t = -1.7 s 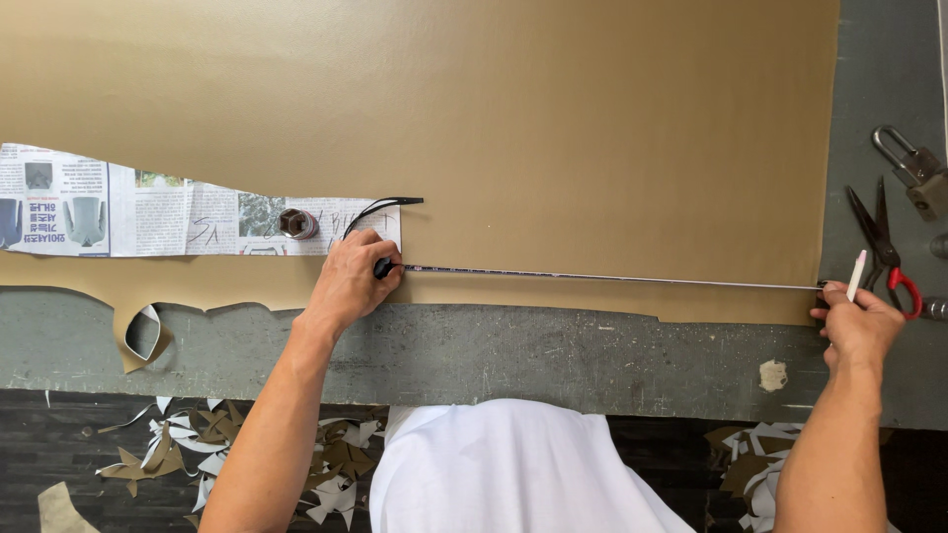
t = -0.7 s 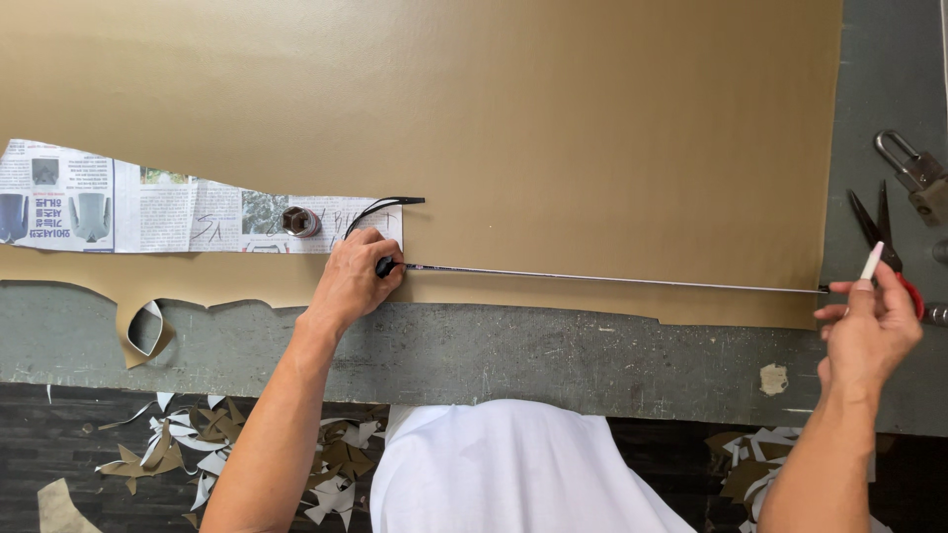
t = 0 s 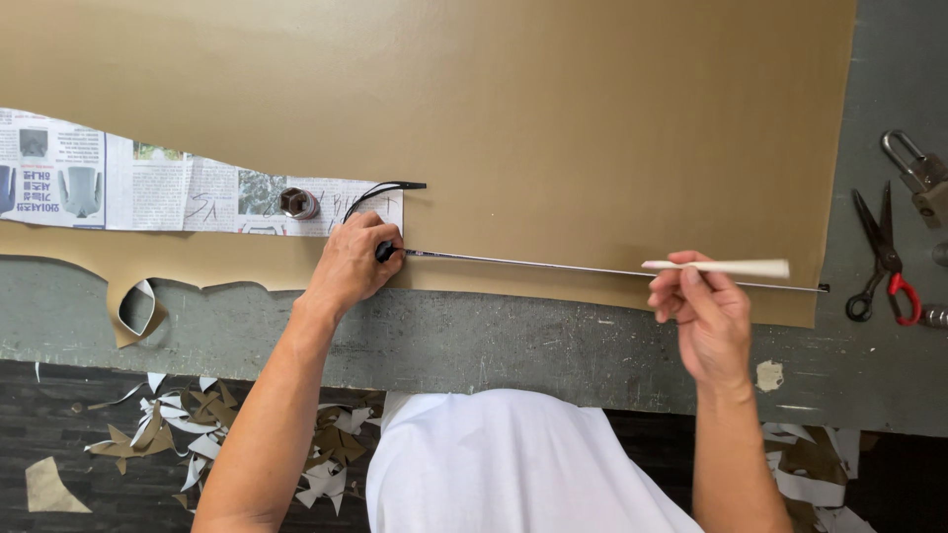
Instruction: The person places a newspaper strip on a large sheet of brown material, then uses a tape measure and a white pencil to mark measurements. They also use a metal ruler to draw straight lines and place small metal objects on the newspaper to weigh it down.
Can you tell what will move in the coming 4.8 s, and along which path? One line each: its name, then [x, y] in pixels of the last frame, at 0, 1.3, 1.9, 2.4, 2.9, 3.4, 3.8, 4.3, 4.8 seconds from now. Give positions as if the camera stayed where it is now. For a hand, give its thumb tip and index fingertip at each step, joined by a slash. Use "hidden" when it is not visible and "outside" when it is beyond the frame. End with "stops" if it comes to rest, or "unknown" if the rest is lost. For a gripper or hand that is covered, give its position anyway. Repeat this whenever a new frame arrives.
black tape measure: [384, 252] [390, 247] [386, 248] [382, 251] [367, 192] stops
white pencil: [715, 268] [537, 294] [538, 293] [544, 306] [640, 322] stops
left hand: [398, 254]/[396, 248] [400, 253]/[398, 248] [397, 252]/[395, 247] [395, 255]/[395, 247] [388, 197]/[385, 187] stops
right hand: [693, 271]/[673, 259] [515, 284]/[513, 267] [515, 282]/[512, 268] [521, 297]/[514, 281] [618, 304]/[618, 287] stops

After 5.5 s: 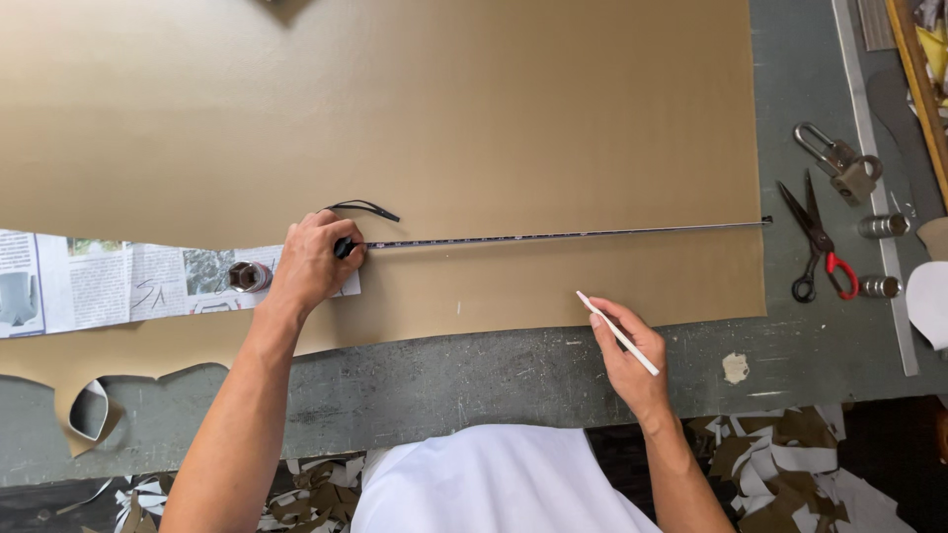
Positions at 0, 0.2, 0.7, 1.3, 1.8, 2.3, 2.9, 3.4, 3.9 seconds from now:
black tape measure: [342, 247] [341, 249] [345, 248] [339, 248] [334, 256] [335, 261] [334, 258] [338, 266] [345, 321]
white pencil: [618, 333] [615, 332] [614, 332] [597, 320] [502, 294] [493, 281] [498, 281] [496, 282] [652, 342]
left hand: [361, 251]/[357, 244] [357, 253]/[353, 245] [355, 253]/[351, 245] [358, 251]/[356, 245] [359, 253]/[357, 250] [363, 256]/[360, 253] [361, 254]/[358, 252] [366, 263]/[362, 260] [385, 312]/[378, 304]
right hand: [594, 321]/[592, 301] [591, 318]/[590, 301] [589, 317]/[588, 299] [573, 309]/[571, 291] [485, 294]/[479, 275] [478, 279]/[471, 258] [481, 275]/[474, 256] [482, 278]/[476, 260] [624, 310]/[607, 285]

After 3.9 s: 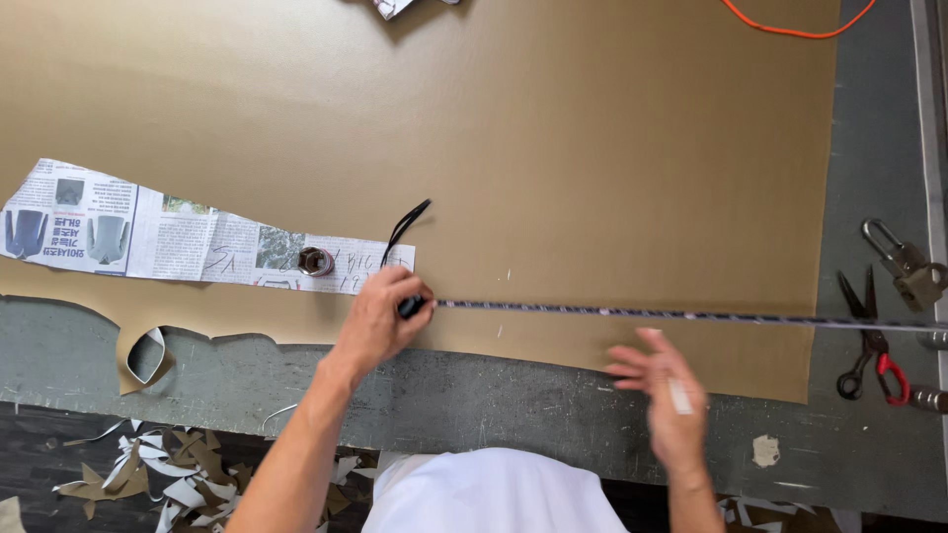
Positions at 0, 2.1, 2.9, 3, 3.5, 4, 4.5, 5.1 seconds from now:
black tape measure: [409, 305] hidden [774, 192] stops
white pencil: [678, 394] hidden [370, 255] [392, 269] [432, 356] [502, 360] [524, 362] [521, 271]
newspaper strip: [207, 246] [207, 246] [242, 253] [244, 254] [260, 259] [260, 260] [268, 255] [270, 253]
metal hex socket: [315, 262] [315, 262] [348, 272] [368, 284] [427, 334] [485, 382] [506, 380] [492, 377]
left hand: [428, 307]/[424, 298] [398, 335]/[374, 311] [366, 295]/[310, 253] [379, 296]/[313, 253] [404, 289]/[326, 256] [409, 295]/[338, 249] [420, 295]/[348, 248] [423, 297]/[354, 251]
right hand: [657, 356]/[643, 329] [779, 209]/[802, 190] [348, 290]/[344, 257] [369, 305]/[366, 273] [420, 377]/[401, 354] [462, 406]/[478, 371] [489, 376]/[501, 361] [455, 297]/[505, 249]

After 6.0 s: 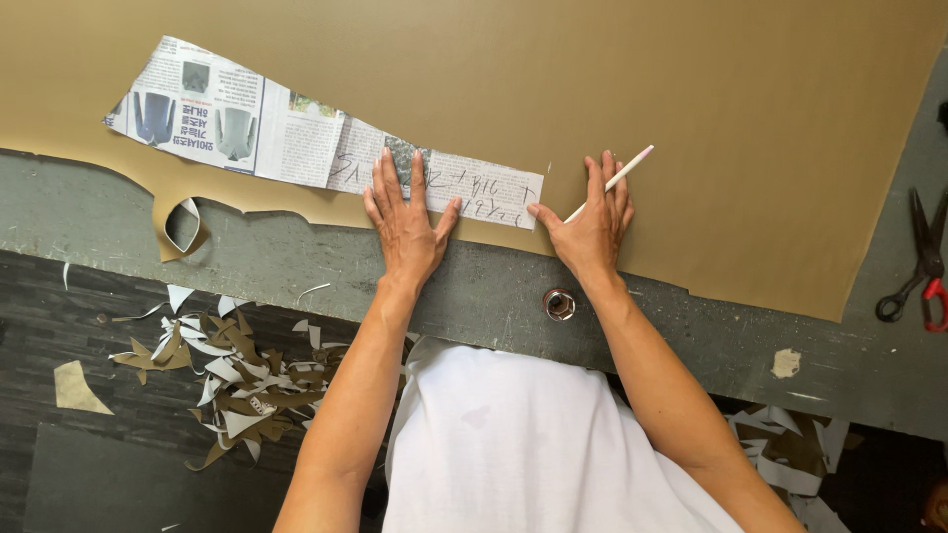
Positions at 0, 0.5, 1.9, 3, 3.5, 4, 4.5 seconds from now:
white pencil: [609, 184] [610, 183] [610, 179] [612, 181] [599, 183] [766, 273] [757, 286]
left hand: [458, 202]/[414, 154] [461, 202]/[417, 153] [361, 171]/[315, 130] [358, 172]/[315, 128] [525, 219]/[520, 186] [521, 214]/[521, 180] [523, 216]/[528, 182]
right hand: [530, 210]/[591, 158] [532, 212]/[592, 159] [534, 208]/[595, 152] [535, 212]/[597, 156] [528, 215]/[589, 160] [703, 259]/[719, 241] [699, 276]/[715, 261]

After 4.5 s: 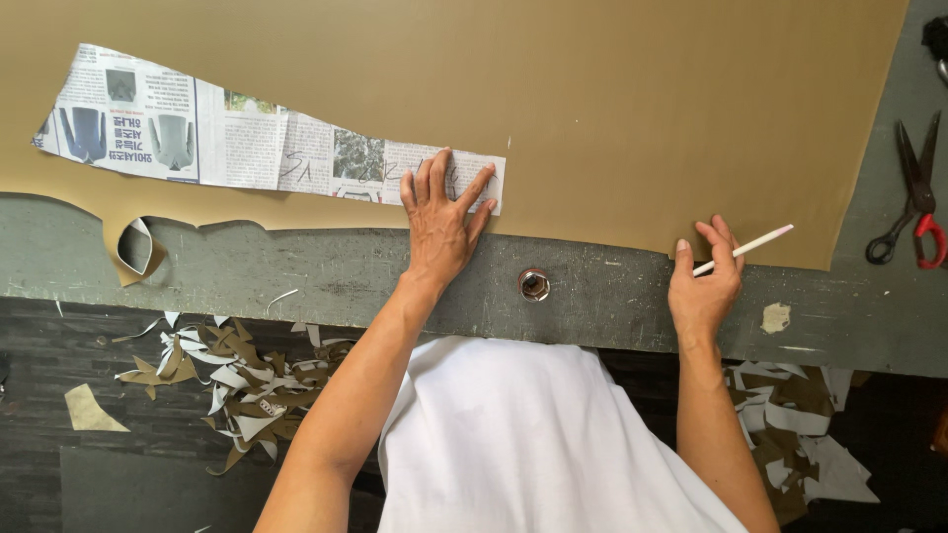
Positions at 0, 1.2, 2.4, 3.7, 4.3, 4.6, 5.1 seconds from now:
white pencil: [742, 250] [741, 245] [734, 250] outside outside outside [538, 146]
silver long-shackle padlock: outside outside outside outside outside [941, 87] [485, 188]
left hand: [491, 203]/[490, 167] [492, 203]/[491, 167] [491, 205]/[492, 168] [504, 210]/[503, 166] [496, 211]/[492, 169] [490, 212]/[484, 171] [477, 222]/[419, 151]
right hand: [682, 245]/[697, 228] [679, 244]/[696, 225] [679, 248]/[695, 229] outside [938, 107]/outside [915, 106]/outside [501, 210]/[502, 156]

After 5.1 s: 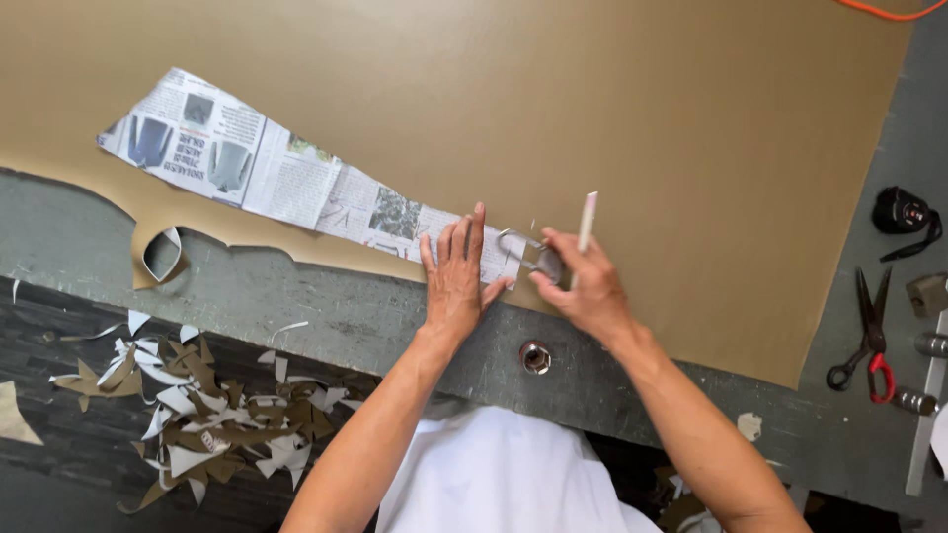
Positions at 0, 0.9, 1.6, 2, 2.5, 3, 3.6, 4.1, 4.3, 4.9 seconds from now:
white pencil: [585, 230] [839, 304] outside outside [835, 195] [420, 190] [492, 147] [820, 444] [786, 422] [683, 251]
metal hex socket: [535, 357] [535, 357] [535, 357] [535, 357] [535, 357] [535, 357] [535, 357] [535, 357] [535, 357] [509, 262]
brass padlock: [929, 295] [929, 295] [934, 309] outside [755, 211] [412, 222] [376, 184] stops
chrome socket: [932, 345] [932, 345] [931, 352] [930, 355] [785, 287] hidden hidden [781, 452] [765, 438] [634, 265]
left hand: [508, 284]/[476, 210] [508, 261]/[479, 193] [444, 216]/[426, 194] [425, 220]/[404, 193] [399, 231]/[394, 200] [381, 246]/[367, 207] [393, 246]/[373, 204] [408, 244]/[373, 207] [545, 329]/[542, 279] [511, 281]/[504, 247]
right hand: [539, 278]/[551, 231] [774, 306]/[792, 289] [913, 322]/outside [938, 298]/outside [759, 250]/[769, 216] [436, 240]/[412, 210] [450, 228]/[454, 178] [808, 407]/[795, 405] [799, 394]/[781, 402] [617, 272]/[624, 243]

